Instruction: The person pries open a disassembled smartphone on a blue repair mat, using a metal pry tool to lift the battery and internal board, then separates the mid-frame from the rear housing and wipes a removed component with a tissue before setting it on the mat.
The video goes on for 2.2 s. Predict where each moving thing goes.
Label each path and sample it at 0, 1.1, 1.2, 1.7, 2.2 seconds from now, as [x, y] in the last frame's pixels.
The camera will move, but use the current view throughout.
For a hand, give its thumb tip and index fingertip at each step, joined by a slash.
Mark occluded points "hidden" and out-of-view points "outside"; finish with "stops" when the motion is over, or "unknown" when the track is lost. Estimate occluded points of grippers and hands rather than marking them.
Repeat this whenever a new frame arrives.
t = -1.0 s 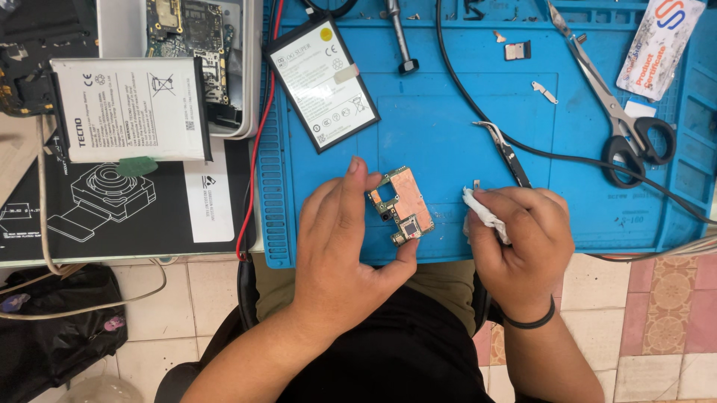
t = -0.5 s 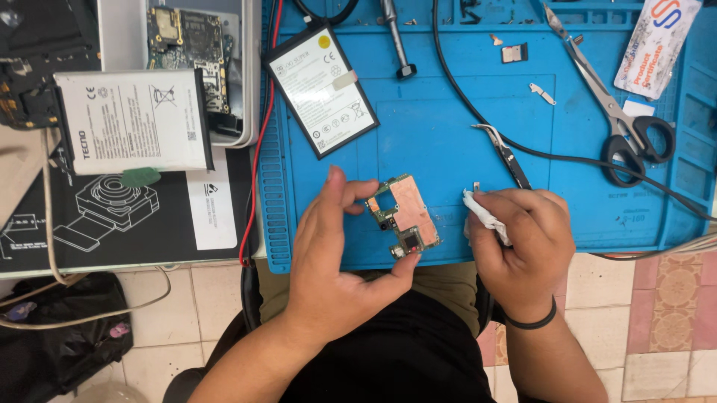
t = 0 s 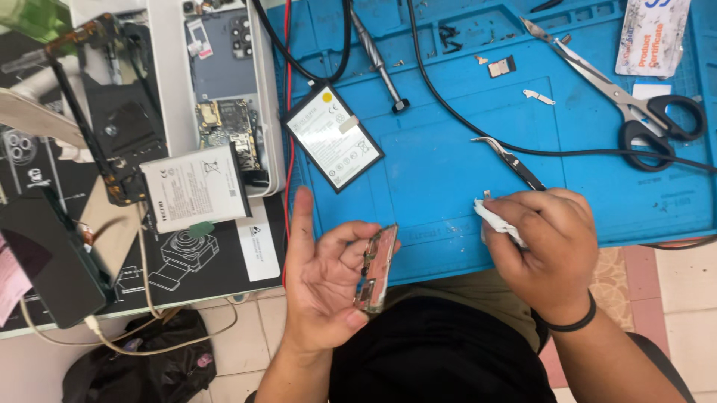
small circuit board with copper shield: [378, 269] [418, 240] [424, 233] [455, 210] [459, 197]
crumpled white tissue: [497, 223] [500, 222] [503, 222] [527, 213] [537, 195]
black smartphone: [50, 257] [50, 257] [50, 257] [50, 257] [34, 243]
left hand: [364, 314]/[305, 191] [429, 284]/[381, 217] [435, 272]/[393, 217] [444, 272]/[412, 196] [85, 227]/outside
right hand: [490, 219]/[491, 207] [490, 220]/[493, 204] [490, 222]/[493, 204] [514, 213]/[518, 207] [521, 202]/[527, 187]

